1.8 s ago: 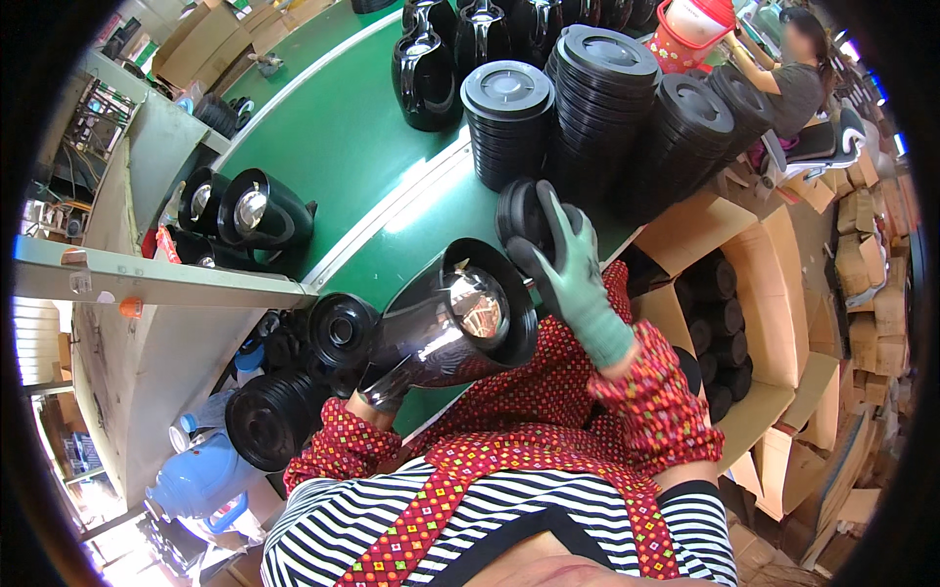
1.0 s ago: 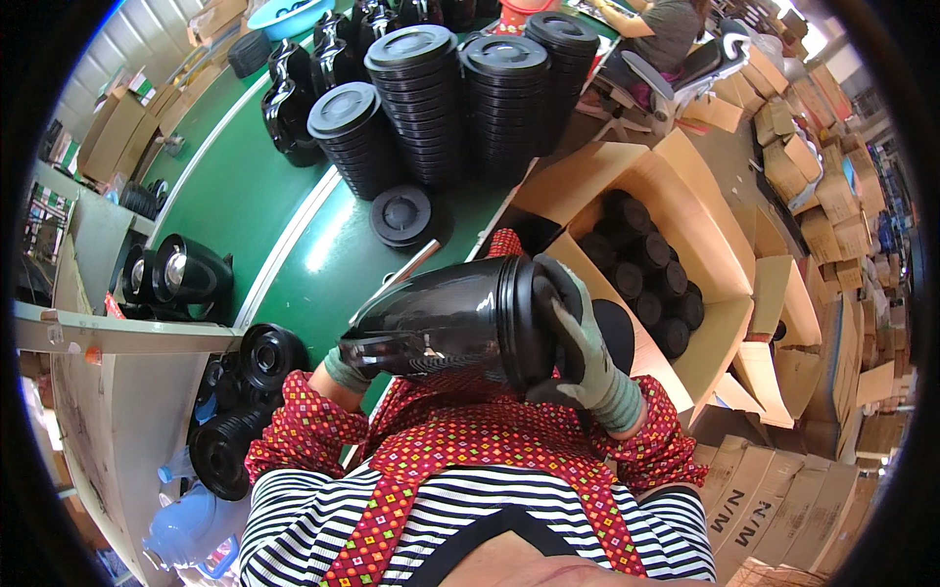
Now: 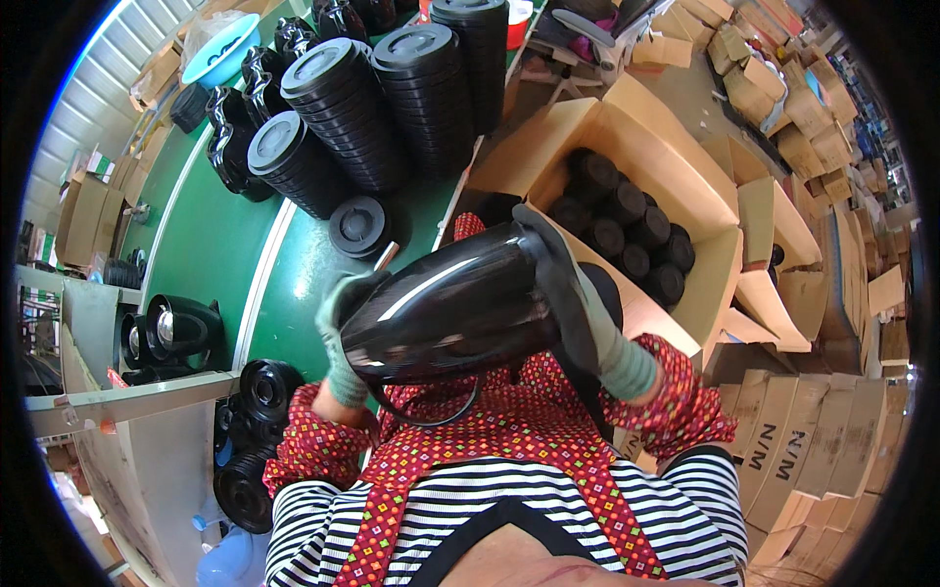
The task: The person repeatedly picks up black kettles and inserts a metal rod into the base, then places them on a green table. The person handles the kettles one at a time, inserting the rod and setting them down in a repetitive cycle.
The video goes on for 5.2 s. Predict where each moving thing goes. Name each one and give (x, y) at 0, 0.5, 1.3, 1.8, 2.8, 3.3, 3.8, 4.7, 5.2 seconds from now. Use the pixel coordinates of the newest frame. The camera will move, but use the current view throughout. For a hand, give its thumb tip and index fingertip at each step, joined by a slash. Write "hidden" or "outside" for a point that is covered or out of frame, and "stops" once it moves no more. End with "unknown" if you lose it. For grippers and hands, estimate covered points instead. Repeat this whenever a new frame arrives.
glossy black kettle: (448, 311) (460, 318) (476, 299) (468, 302) (526, 342) (537, 325) stops
round black base cap: (549, 286) (568, 303) (571, 287) (556, 286) (524, 280) (536, 280) stops
metal T-handle wrench: (383, 261) (383, 261) (383, 261) (383, 261) (374, 276) (427, 242) (467, 254) (550, 280) (534, 302)
left hand: (406, 323)/(383, 282) (415, 339)/(389, 286) (419, 308)/(404, 254) (426, 293)/(456, 280) (397, 347)/(376, 284) (396, 295)/(394, 244) (593, 305)/(616, 264) (566, 309)/(586, 290) (518, 292)/(515, 246)
right hand: (536, 272)/(518, 227) (545, 271)/(521, 244) (578, 270)/(545, 228) (550, 334)/(541, 246) (551, 261)/(535, 263) (553, 276)/(537, 243) (529, 248)/(508, 230) (550, 281)/(536, 250) (547, 302)/(544, 244)

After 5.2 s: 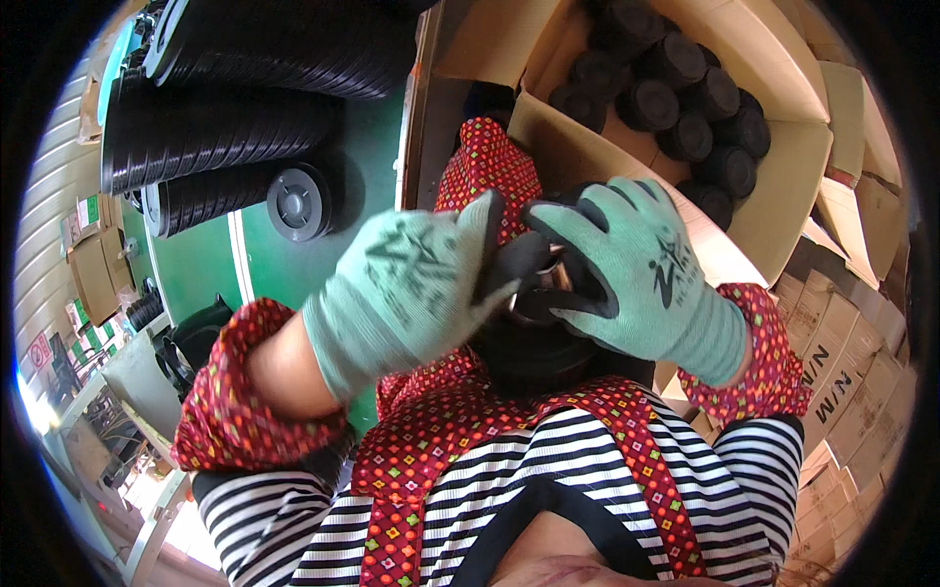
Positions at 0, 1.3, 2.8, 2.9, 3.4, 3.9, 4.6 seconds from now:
glossy black kettle: (536, 374) hidden (516, 323) (511, 294) (246, 327) (148, 187) (146, 173)
metal T-handle wrench: (538, 282) (537, 252) (357, 259) (347, 267) (327, 266) stops
left hand: (502, 296)/(496, 208) (662, 389)/(674, 347) (357, 298)/(327, 276) (369, 309)/(315, 282) (284, 352)/(278, 324) (163, 182)/(166, 179) (207, 283)/(171, 300)
right hand: (548, 304)/(538, 212) (485, 250)/(463, 247) (563, 287)/(560, 209) (575, 241)/(571, 164) (389, 201)/(382, 199) (426, 271)/(402, 248) (425, 270)/(403, 251)

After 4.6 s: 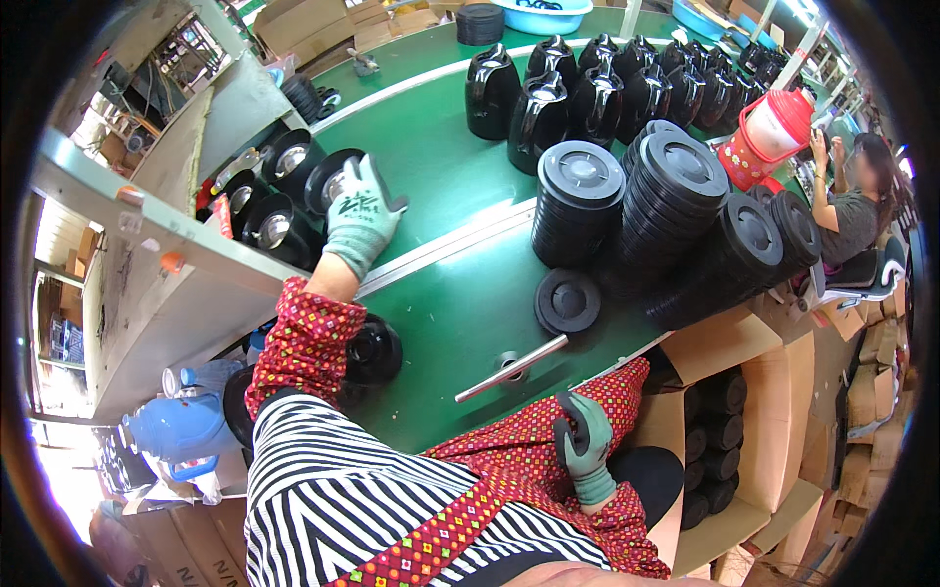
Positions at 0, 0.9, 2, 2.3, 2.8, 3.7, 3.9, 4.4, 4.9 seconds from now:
glossy black kettle: (341, 183) (606, 431) (444, 374) (466, 374) (554, 445) (614, 491) (619, 494) (633, 500) (600, 485)
round black base cap: (567, 299) (567, 299) (562, 292) (583, 321) (635, 478) (664, 524) (673, 548) (680, 545) (666, 540)
left hand: (403, 201)/(368, 154) (501, 438)/(521, 409) (421, 387)/(444, 352) (462, 380)/(491, 349) (521, 435)/(550, 396) (568, 454)/(592, 410) (553, 436)/(578, 408) (580, 437)/(597, 407) (577, 446)/(601, 422)
right hand: (557, 421)/(564, 399) (634, 436)/(628, 384) (537, 302)/(581, 270) (552, 352)/(604, 292) (611, 511)/(657, 434) (696, 488)/(683, 450) (700, 529)/(714, 472) (691, 520)/(707, 467) (593, 567)/(673, 512)

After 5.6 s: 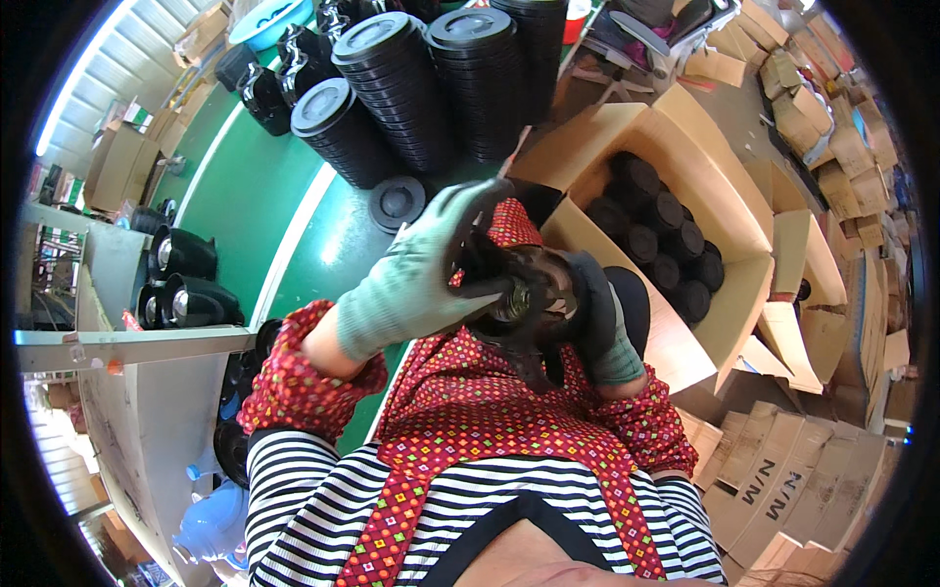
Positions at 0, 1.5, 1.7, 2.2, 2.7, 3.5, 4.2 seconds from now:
metal T-handle wrench: hidden (423, 245) (535, 231) (580, 267) (571, 278) stops
glossy black kettle: (521, 301) (557, 346) (566, 342) stops
left hand: (493, 289)/(502, 192) (395, 293)/(394, 242) (484, 283)/(510, 213) (659, 349)/(662, 321) (633, 370)/(662, 353) (588, 311)/(592, 223) (547, 265)/(571, 234)
right hand: (568, 282)/(555, 250) (580, 307)/(576, 296) (581, 249)/(564, 206) (573, 271)/(566, 232) (543, 278)/(532, 254) (572, 308)/(573, 255) (611, 298)/(600, 251)

